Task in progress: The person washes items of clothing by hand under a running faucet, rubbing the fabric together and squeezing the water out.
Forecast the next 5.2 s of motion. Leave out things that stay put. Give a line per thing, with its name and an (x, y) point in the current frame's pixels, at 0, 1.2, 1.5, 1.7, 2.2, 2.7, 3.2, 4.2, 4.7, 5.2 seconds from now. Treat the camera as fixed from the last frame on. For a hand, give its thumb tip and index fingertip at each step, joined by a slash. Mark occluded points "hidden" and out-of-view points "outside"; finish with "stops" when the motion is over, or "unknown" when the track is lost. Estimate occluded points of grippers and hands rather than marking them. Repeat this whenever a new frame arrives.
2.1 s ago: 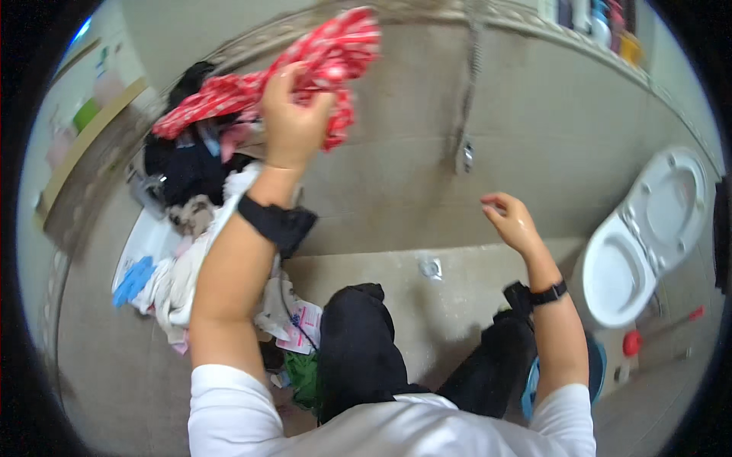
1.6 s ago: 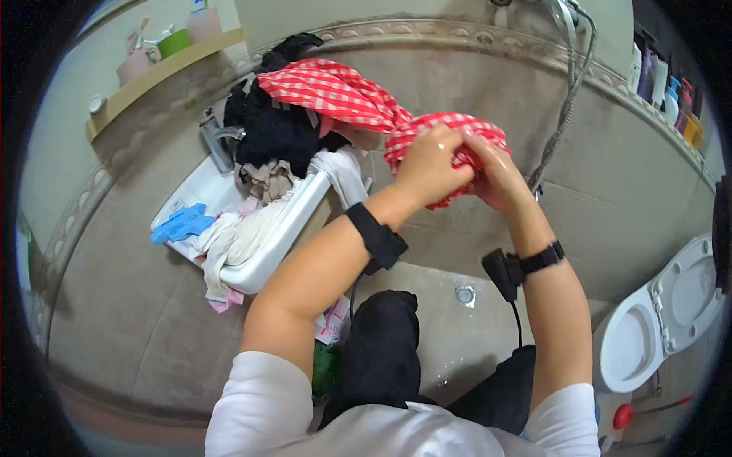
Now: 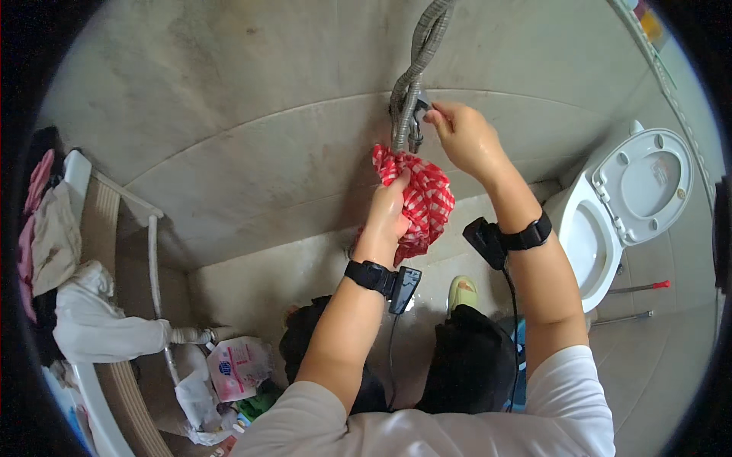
red and white checkered garment: (421, 200) (413, 200) (411, 202) (406, 203) (411, 205) (414, 192) (402, 204) (415, 223) (425, 197) (396, 219)
left hand: (407, 167)/(418, 165) (401, 165)/(404, 168) (399, 158)/(408, 156) (408, 174)/(398, 163) (391, 191)/(392, 183) (394, 184)/(382, 175) (381, 169)/(393, 166) (415, 178)/(416, 156) (411, 200)/(403, 187) (450, 203)/(450, 199)
right hand: (430, 112)/(432, 112) (439, 165)/(436, 163) (420, 167)/(421, 158) (434, 156)/(430, 159) (428, 144)/(423, 150) (456, 130)/(448, 136) (420, 183)/(439, 174) (406, 205)/(403, 205) (433, 173)/(409, 179) (438, 189)/(422, 188)

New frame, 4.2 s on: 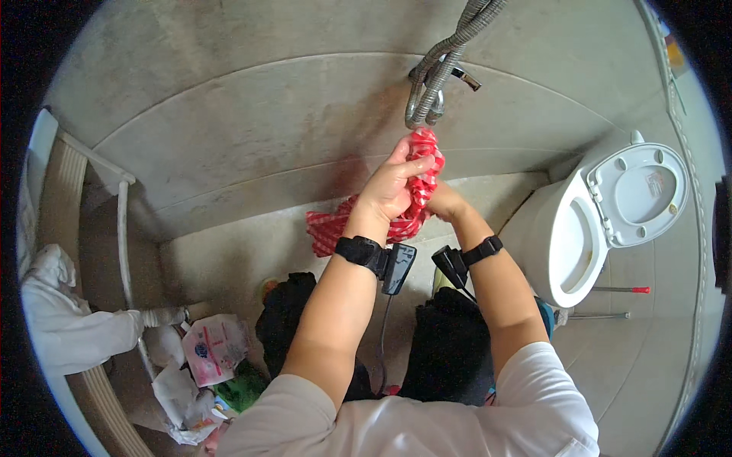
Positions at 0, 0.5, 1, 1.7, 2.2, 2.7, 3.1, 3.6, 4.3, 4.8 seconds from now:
red and white checkered garment: (412, 200) (423, 173) (390, 194) (393, 196) (398, 173) (410, 183) (408, 188) (419, 186) (413, 185) (409, 188)
left hand: (421, 152)/(421, 129) (407, 175)/(398, 160) (455, 183)/(455, 179) (421, 153)/(426, 156) (395, 152)/(395, 145) (410, 151)/(419, 148) (408, 143)/(419, 146) (396, 166)/(400, 160) (430, 171)/(403, 156) (423, 169)/(400, 163)
right hand: (401, 180)/(397, 180) (436, 149)/(410, 152) (438, 166)/(420, 164) (420, 171)/(408, 169) (416, 146)/(395, 140) (422, 157)/(401, 159) (427, 158)/(405, 154) (427, 167)/(409, 161) (436, 168)/(414, 161) (434, 169)/(416, 161)

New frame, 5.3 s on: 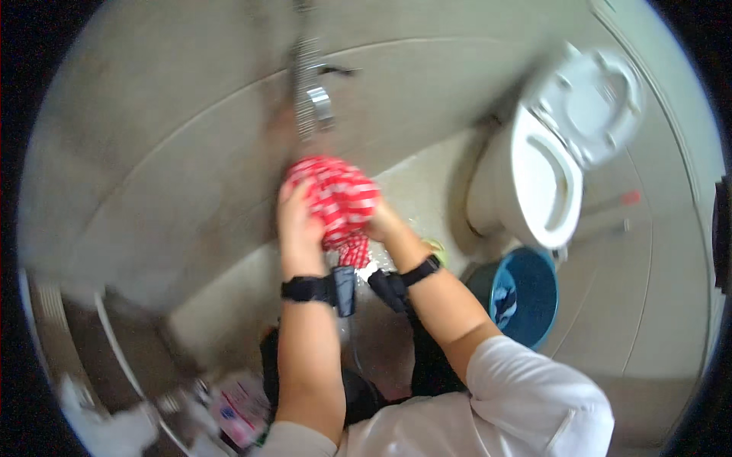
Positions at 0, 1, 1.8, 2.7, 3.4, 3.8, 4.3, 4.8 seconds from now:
red and white checkered garment: (336, 200) (318, 195) (313, 197) (311, 194) (319, 194) (315, 195) (331, 198) (332, 191)
left hand: (311, 173)/(306, 163) (279, 180)/(290, 169) (277, 180)/(284, 172) (278, 181)/(289, 173) (281, 178)/(291, 170) (283, 179)/(289, 169) (293, 177)/(293, 166) (242, 178)/(243, 170)
right hand: (344, 179)/(327, 179) (326, 167)/(318, 166) (324, 171)/(312, 167) (311, 174)/(303, 166) (317, 168)/(305, 169) (320, 169)/(310, 167) (335, 174)/(326, 169) (404, 155)/(407, 147)

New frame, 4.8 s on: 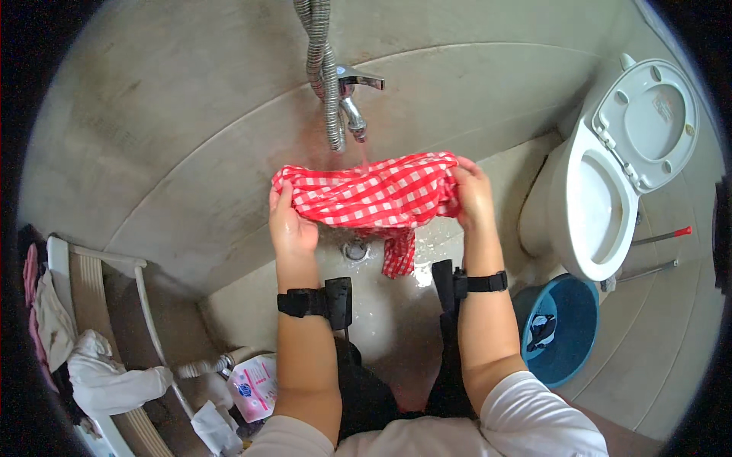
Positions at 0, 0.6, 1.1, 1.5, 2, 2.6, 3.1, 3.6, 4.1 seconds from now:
red and white checkered garment: (374, 197) (386, 212) (378, 207) (379, 202) (373, 203) (386, 196) (378, 199) (389, 196) (378, 201)
left hand: (287, 178)/(289, 170) (295, 170)/(298, 158) (382, 181)/(374, 160) (355, 171)/(361, 158) (349, 170)/(348, 158) (325, 167)/(319, 162) (358, 171)/(363, 160) (357, 170)/(362, 163) (365, 178)/(367, 160)
right hand: (449, 165)/(454, 157) (484, 157)/(489, 151) (397, 182)/(391, 159) (390, 188)/(390, 189) (391, 191)/(393, 192) (463, 142)/(458, 141) (399, 178)/(401, 175) (456, 145)/(450, 144) (398, 178)/(396, 171)

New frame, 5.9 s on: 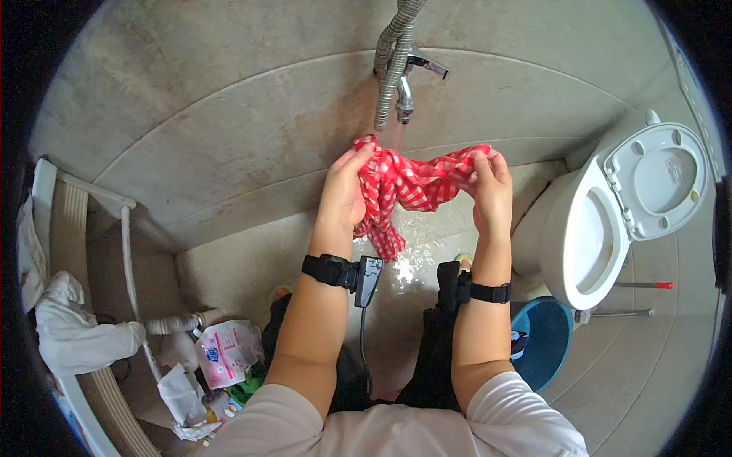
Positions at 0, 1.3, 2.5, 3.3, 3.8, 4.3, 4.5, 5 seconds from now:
red and white checkered garment: (403, 186) (398, 197) (378, 189) (398, 186) (398, 172) (357, 223) (373, 217) (354, 225)
left hand: (369, 146)/(373, 141) (387, 186)/(372, 159) (359, 142)/(375, 146) (376, 138)/(382, 145) (372, 145)/(376, 137) (399, 150)/(411, 155) (393, 150)/(403, 151) (370, 150)/(385, 156)
right hand: (484, 149)/(475, 150) (426, 145)/(419, 140) (365, 163)/(372, 151) (406, 146)/(407, 139) (426, 141)/(420, 122) (367, 161)/(378, 161) (394, 133)/(398, 137) (360, 163)/(375, 162)

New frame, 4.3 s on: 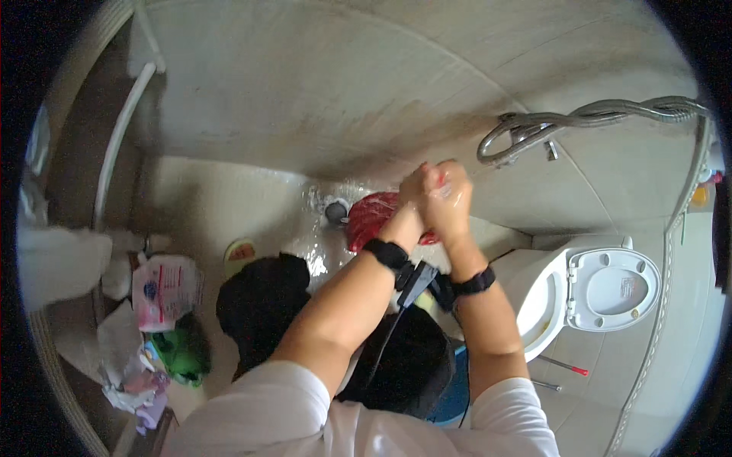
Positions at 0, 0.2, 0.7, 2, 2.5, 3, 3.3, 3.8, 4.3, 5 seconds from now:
red and white checkered garment: (383, 217) (396, 218) (382, 218) (378, 224) (399, 225) (393, 225) (392, 219) (410, 208) (424, 215) (390, 226)
left hand: (451, 174)/(457, 183) (449, 172)/(456, 178) (432, 161)/(441, 173) (421, 169)/(433, 178) (462, 179)/(468, 186) (450, 174)/(458, 183) (471, 168)/(460, 179) (486, 176)/(467, 174) (430, 153)/(446, 172) (464, 179)/(447, 186)
right hand: (436, 172)/(441, 177) (459, 159)/(456, 163) (429, 170)/(437, 176) (405, 187)/(410, 172) (467, 166)/(462, 168) (452, 161)/(452, 177) (470, 184)/(463, 175) (475, 203)/(472, 189) (441, 203)/(444, 178) (467, 189)/(465, 186)

